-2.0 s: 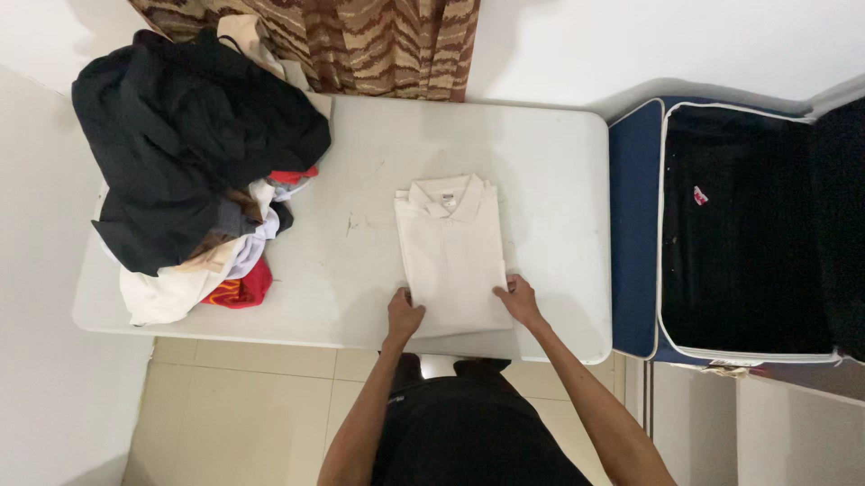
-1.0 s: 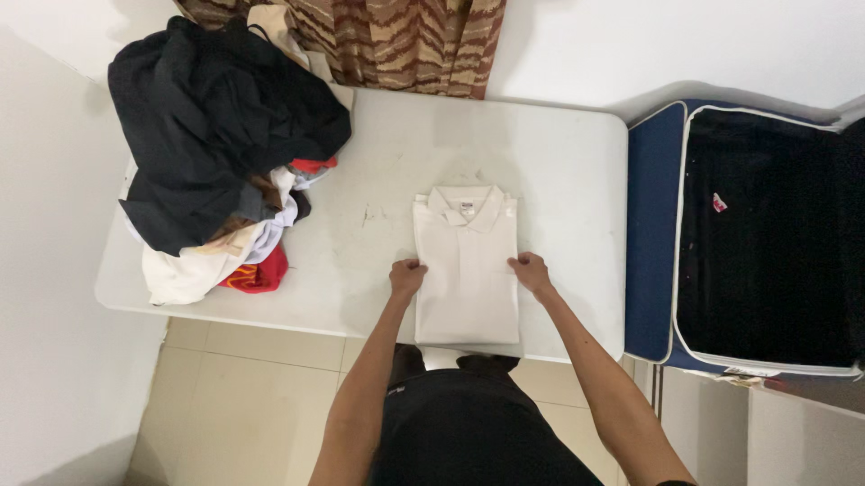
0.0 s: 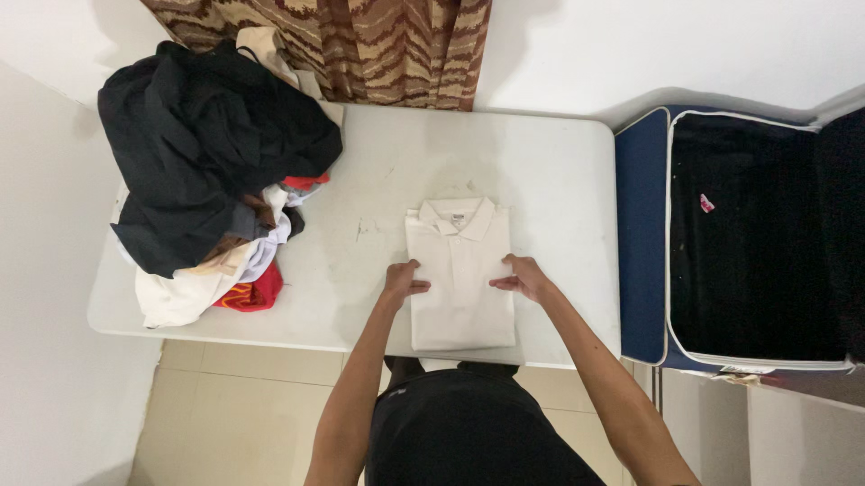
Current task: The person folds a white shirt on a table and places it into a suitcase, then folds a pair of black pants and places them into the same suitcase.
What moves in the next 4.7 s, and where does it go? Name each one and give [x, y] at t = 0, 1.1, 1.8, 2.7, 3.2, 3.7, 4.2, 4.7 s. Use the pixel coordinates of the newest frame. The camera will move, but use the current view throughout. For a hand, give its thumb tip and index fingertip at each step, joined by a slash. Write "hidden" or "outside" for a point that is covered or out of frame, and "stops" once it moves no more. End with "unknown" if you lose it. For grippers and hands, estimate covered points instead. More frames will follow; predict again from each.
white polo shirt: [461, 275] [464, 226] [452, 279] stops
left hand: [417, 262]/[417, 269] [419, 250]/[417, 253] [413, 293]/[400, 288] [412, 271]/[409, 257] [414, 262]/[410, 258] [413, 267]/[394, 248] [440, 291]/[424, 258] [435, 288]/[438, 270]
right hand: [505, 258]/[503, 264] [512, 250]/[510, 253] [502, 288]/[502, 292] [498, 268]/[503, 260] [497, 262]/[503, 259] [504, 255]/[511, 243] [458, 289]/[467, 259] [475, 287]/[475, 272]

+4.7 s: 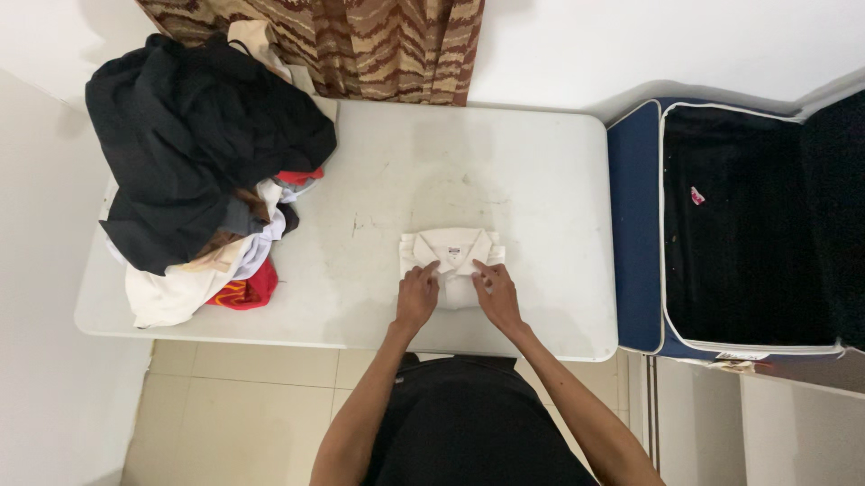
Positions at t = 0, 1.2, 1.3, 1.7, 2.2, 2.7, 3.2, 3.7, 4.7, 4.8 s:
white polo shirt: [454, 269] [455, 267] [456, 268] [454, 269] [453, 269] [453, 271] [453, 270] [451, 268] [486, 301] [499, 299]
left hand: [434, 280]/[437, 263] [450, 287]/[438, 255] [452, 287]/[438, 256] [443, 284]/[432, 260] [412, 272]/[402, 260] [408, 269]/[399, 261] [404, 266]/[398, 257] [424, 273]/[394, 266] [477, 313]/[440, 296] [494, 319]/[451, 292]
right hand: [475, 277]/[474, 263] [473, 286]/[477, 254] [471, 288]/[474, 256] [474, 291]/[474, 260] [492, 270]/[503, 263] [493, 269]/[498, 256] [494, 264]/[504, 258] [488, 263]/[506, 262] [504, 310]/[518, 297] [518, 308]/[531, 295]

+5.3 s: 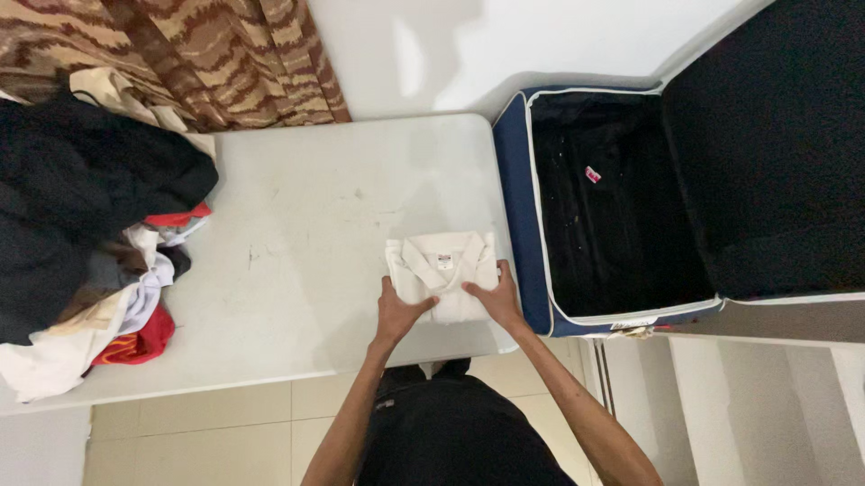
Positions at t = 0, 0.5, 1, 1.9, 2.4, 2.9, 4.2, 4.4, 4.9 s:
white polo shirt: [443, 275] [485, 224] [587, 156] [579, 174] [559, 166] [564, 157] [574, 155] [575, 166] [575, 166]
left hand: [436, 299]/[401, 281] [456, 234]/[435, 213] [547, 163]/[536, 157] [547, 184]/[528, 181] [523, 184]/[506, 185] [558, 183]/[543, 156] [570, 204]/[549, 184] [592, 207]/[588, 189] [531, 254]/[527, 236]
right hand: [463, 283]/[487, 266] [523, 233]/[531, 222] [620, 169]/[620, 165] [600, 184]/[604, 178] [585, 169]/[583, 167] [563, 190]/[565, 172] [574, 217]/[582, 187] [571, 241]/[574, 216] [578, 221]/[569, 218]

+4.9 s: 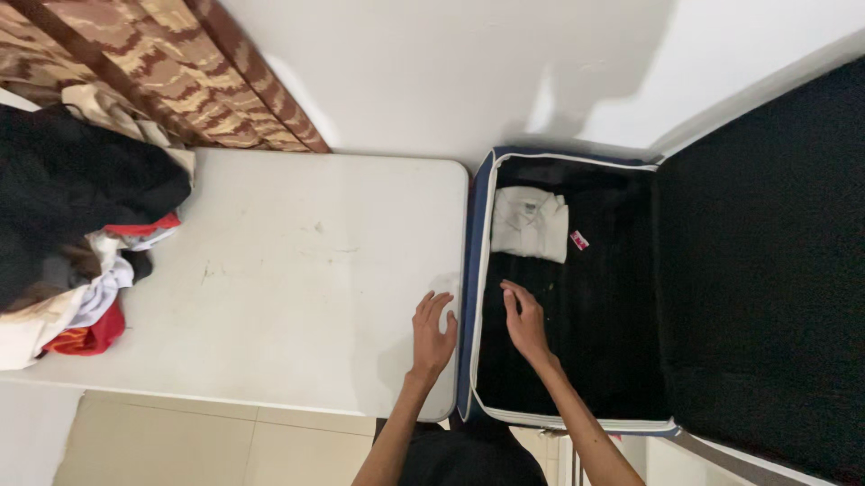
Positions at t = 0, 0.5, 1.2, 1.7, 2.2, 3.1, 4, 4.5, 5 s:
black pants: [68, 186] [68, 186] [68, 186] [68, 186] [68, 186] [112, 179] [185, 218] [258, 261] [309, 268]
left hand: [451, 317]/[450, 298] [359, 359]/[352, 335] [307, 395]/[298, 364] [304, 399]/[297, 373] [273, 364]/[266, 344] [26, 276]/[10, 254] [145, 330]/[102, 303] [231, 357]/[209, 331] [289, 367]/[270, 331]
right hand: [507, 290]/[504, 283] [420, 331]/[422, 320] [350, 366]/[345, 344] [351, 371]/[345, 346] [340, 349]/[341, 328] [179, 272]/[188, 257] [167, 261]/[174, 254] [279, 276]/[285, 285] [366, 293]/[373, 299]

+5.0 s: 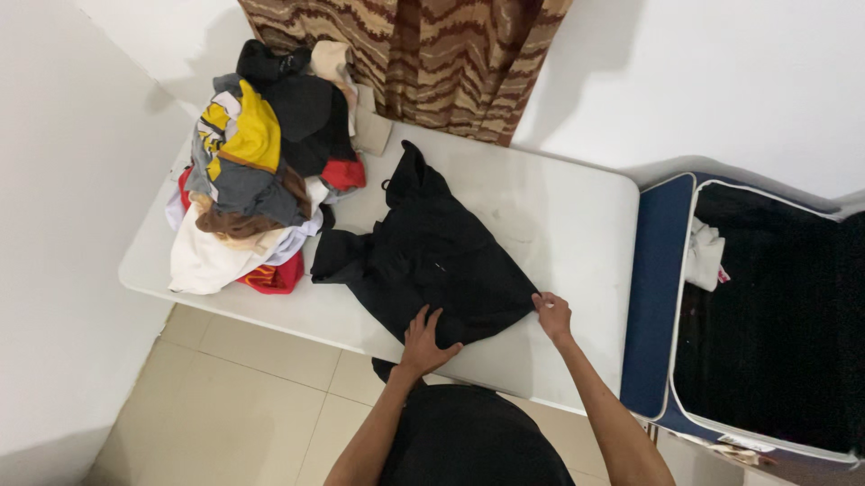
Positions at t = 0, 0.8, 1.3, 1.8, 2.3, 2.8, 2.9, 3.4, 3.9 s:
black pants: [435, 259] [487, 286] [483, 292] [515, 290] [522, 281] [501, 267] [499, 258] [482, 230] [474, 248]
left hand: [457, 348]/[437, 310] [490, 288]/[487, 281] [556, 341]/[564, 322] [505, 361]/[495, 342] [460, 359]/[454, 346] [370, 297]/[363, 302] [359, 278]/[350, 284] [327, 249]/[317, 243] [522, 305]/[525, 275]
right hand: [532, 293]/[533, 300] [581, 295]/[584, 290] [563, 290]/[553, 280] [666, 268]/[654, 251] [700, 272]/[717, 245] [654, 243]/[658, 221] [648, 230]/[648, 210] [657, 212]/[660, 180] [591, 276]/[578, 254]

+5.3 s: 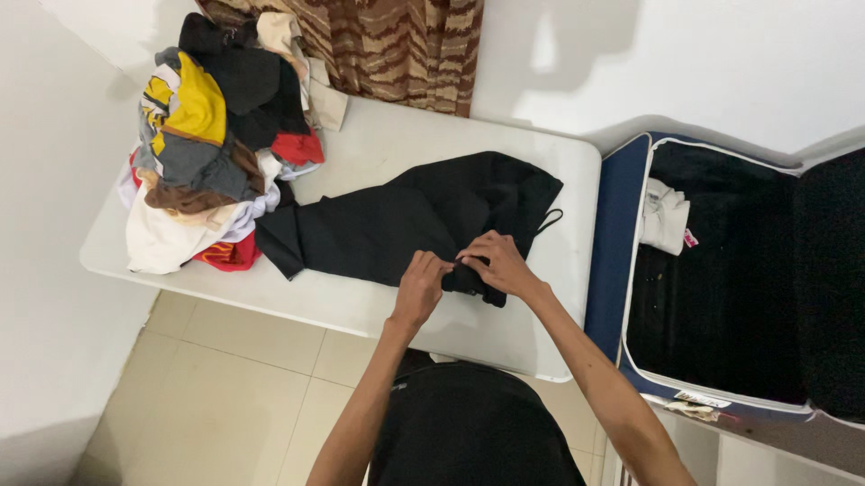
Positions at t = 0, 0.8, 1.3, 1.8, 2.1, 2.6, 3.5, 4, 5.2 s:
black pants: [412, 223] [414, 212] [414, 204] [416, 206] [417, 205] [422, 209] [424, 214] [423, 218] [426, 249]
left hand: [444, 269]/[448, 266] [448, 261]/[448, 260] [454, 247]/[457, 244] [464, 244]/[463, 244] [470, 242]/[468, 242] [470, 240]/[472, 235] [473, 247]/[468, 242] [468, 279]/[464, 272] [357, 331]/[351, 315]
right hand: [468, 261]/[464, 257] [478, 239]/[470, 233] [495, 229]/[482, 216] [483, 228]/[482, 225] [485, 221]/[486, 221] [490, 234]/[490, 231] [504, 259]/[529, 236] [528, 217]/[526, 204] [528, 292]/[544, 284]

